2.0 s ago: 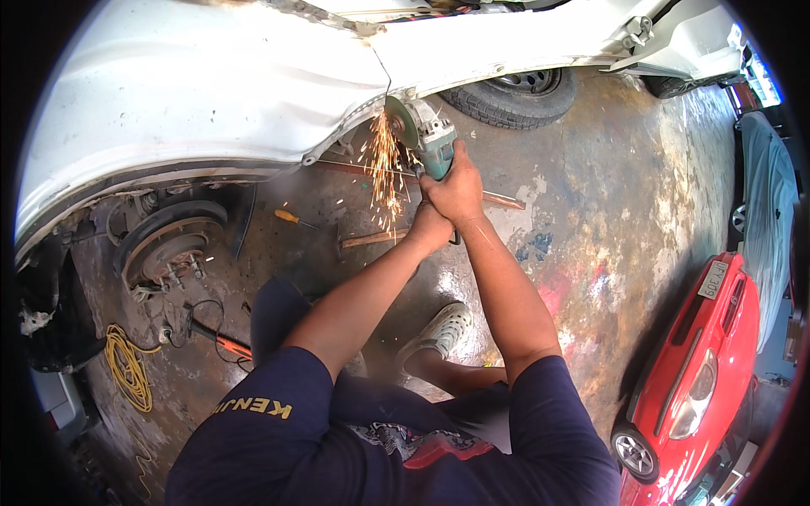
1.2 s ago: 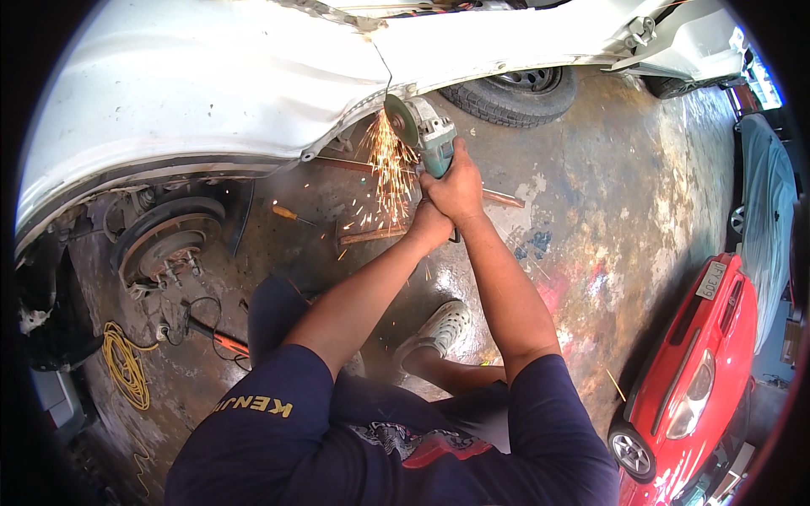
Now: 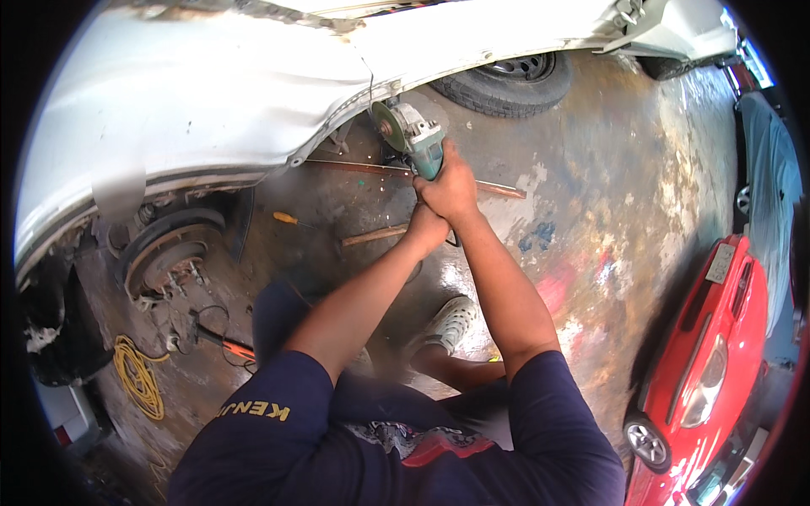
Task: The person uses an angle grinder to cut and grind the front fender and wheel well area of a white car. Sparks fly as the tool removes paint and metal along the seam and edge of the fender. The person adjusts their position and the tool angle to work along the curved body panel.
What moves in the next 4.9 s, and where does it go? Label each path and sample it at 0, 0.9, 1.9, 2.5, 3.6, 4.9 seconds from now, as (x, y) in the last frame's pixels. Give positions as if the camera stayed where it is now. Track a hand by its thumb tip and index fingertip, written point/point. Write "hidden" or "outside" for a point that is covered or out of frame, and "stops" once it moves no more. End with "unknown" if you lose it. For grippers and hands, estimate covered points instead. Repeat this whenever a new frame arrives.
teal angle grinder with green disc: (424, 145) (488, 180) (439, 177) (456, 186) (448, 179) (451, 160)
right hand: (420, 178)/(442, 147) (478, 177)/(467, 178) (427, 193)/(427, 176) (440, 206)/(442, 194) (438, 183)/(429, 189) (430, 183)/(442, 164)

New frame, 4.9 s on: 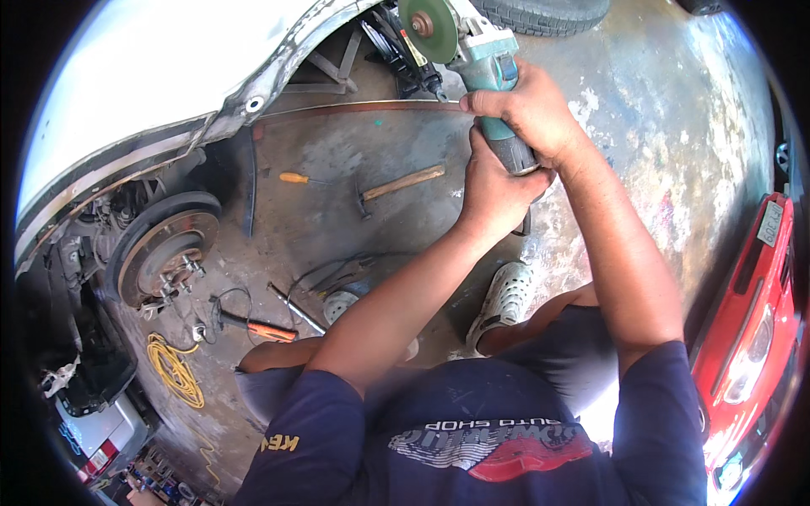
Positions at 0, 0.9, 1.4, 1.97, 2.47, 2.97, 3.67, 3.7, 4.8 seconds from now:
teal angle grinder with green disc: (490, 76) (471, 55) (475, 52) (469, 52) (471, 52) (471, 53) (472, 60) (472, 60) (436, 117)
left hand: (553, 169)/(501, 125) (545, 136)/(484, 98) (546, 133)/(483, 93) (541, 131)/(483, 92) (538, 135)/(484, 92) (536, 134)/(474, 92) (533, 137)/(482, 100) (533, 137)/(483, 100) (484, 251)/(453, 173)
right hand: (466, 106)/(478, 82) (452, 88)/(459, 60) (456, 84)/(465, 58) (450, 84)/(465, 58) (452, 84)/(465, 60) (452, 84)/(465, 59) (453, 89)/(464, 63) (453, 89)/(464, 63) (415, 158)/(458, 123)

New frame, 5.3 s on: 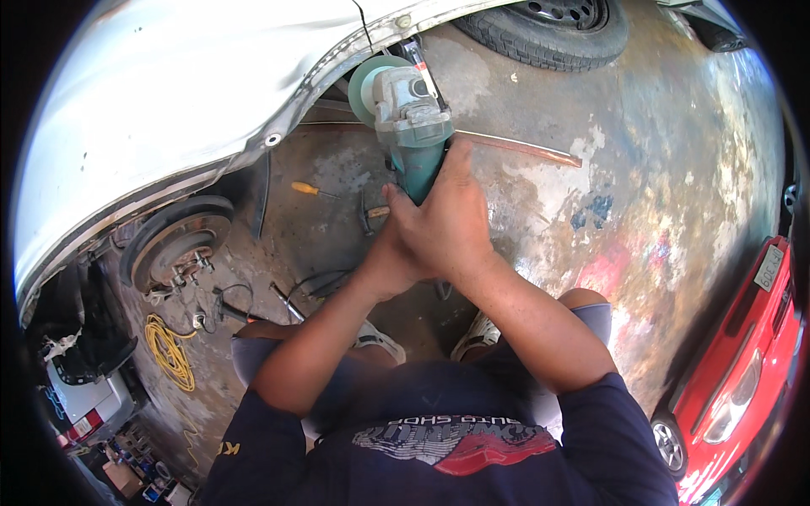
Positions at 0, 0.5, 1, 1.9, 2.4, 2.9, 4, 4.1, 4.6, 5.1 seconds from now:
teal angle grinder with green disc: (416, 152) (406, 151) (406, 147) (402, 150) (391, 154) (385, 154) (390, 154) stops
left hand: (465, 263)/(447, 195) (455, 257)/(436, 189) (455, 251)/(439, 190) (447, 252)/(434, 198) (438, 244)/(419, 185) (433, 234)/(411, 180) (432, 238)/(418, 190) (436, 239)/(423, 191) (440, 239)/(427, 194) (447, 244)/(428, 193)
right hand: (394, 191)/(445, 157) (386, 187)/(432, 149) (389, 186)/(437, 143) (386, 184)/(439, 131) (376, 180)/(417, 147) (374, 176)/(416, 139) stops

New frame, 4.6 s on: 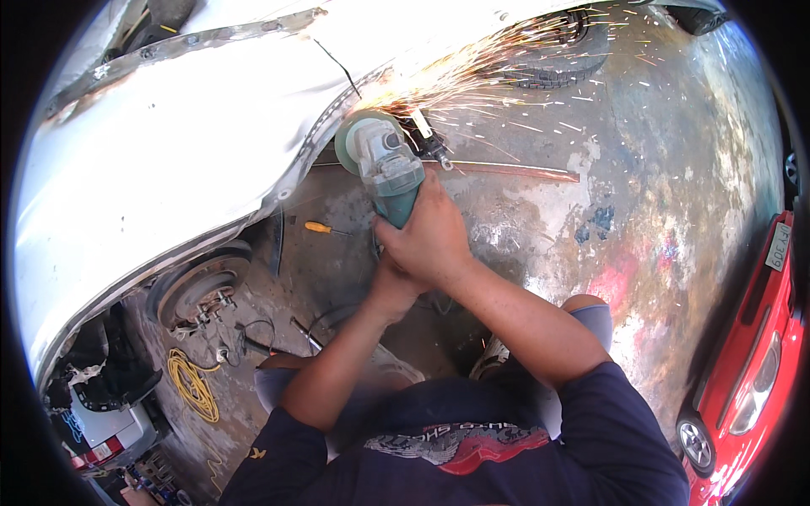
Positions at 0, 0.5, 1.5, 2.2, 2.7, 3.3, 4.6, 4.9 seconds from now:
teal angle grinder with green disc: (395, 194) (396, 193) (393, 190) (397, 188) (393, 189) (390, 190) (412, 200) (395, 201)
left hand: (444, 269)/(429, 227) (450, 273)/(431, 226) (453, 275)/(431, 227) (454, 271)/(431, 225) (452, 273)/(430, 226) (452, 276)/(431, 228) (429, 298)/(390, 222) (416, 294)/(366, 218)
right hand: (383, 216)/(420, 175) (383, 215)/(418, 175) (384, 216)/(417, 180) (386, 214)/(418, 175) (383, 216)/(416, 179) (382, 219)/(415, 184) (381, 224)/(419, 200) (361, 217)/(401, 194)

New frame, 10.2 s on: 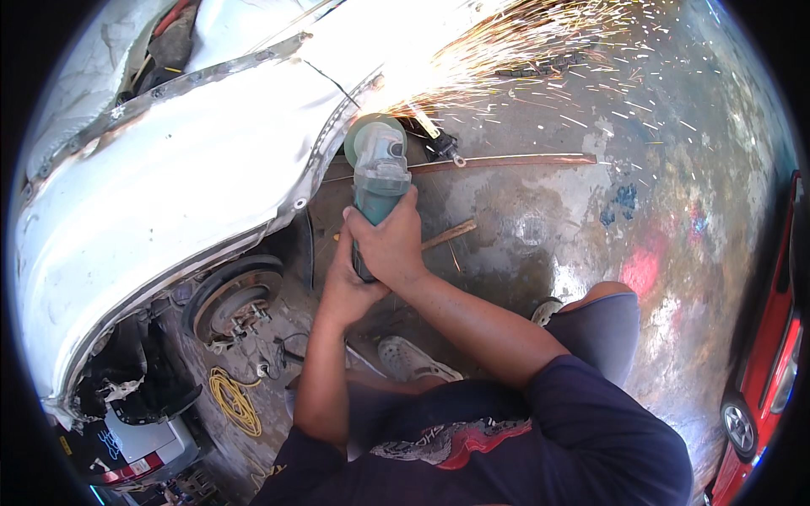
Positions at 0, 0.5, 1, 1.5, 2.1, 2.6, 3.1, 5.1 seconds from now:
teal angle grinder with green disc: (378, 194) (379, 193) (378, 194) (383, 223) (366, 236) (367, 227) stops
left hand: (397, 285)/(352, 211) (395, 284)/(353, 211) (395, 285)/(353, 214) (399, 311)/(358, 246) (404, 303)/(356, 250) (399, 293)/(355, 240) stops
right hand: (351, 209)/(389, 193) (353, 208)/(390, 192) (352, 209)/(389, 193) (357, 242)/(391, 217) (347, 255)/(381, 229) (343, 243)/(379, 219) stops

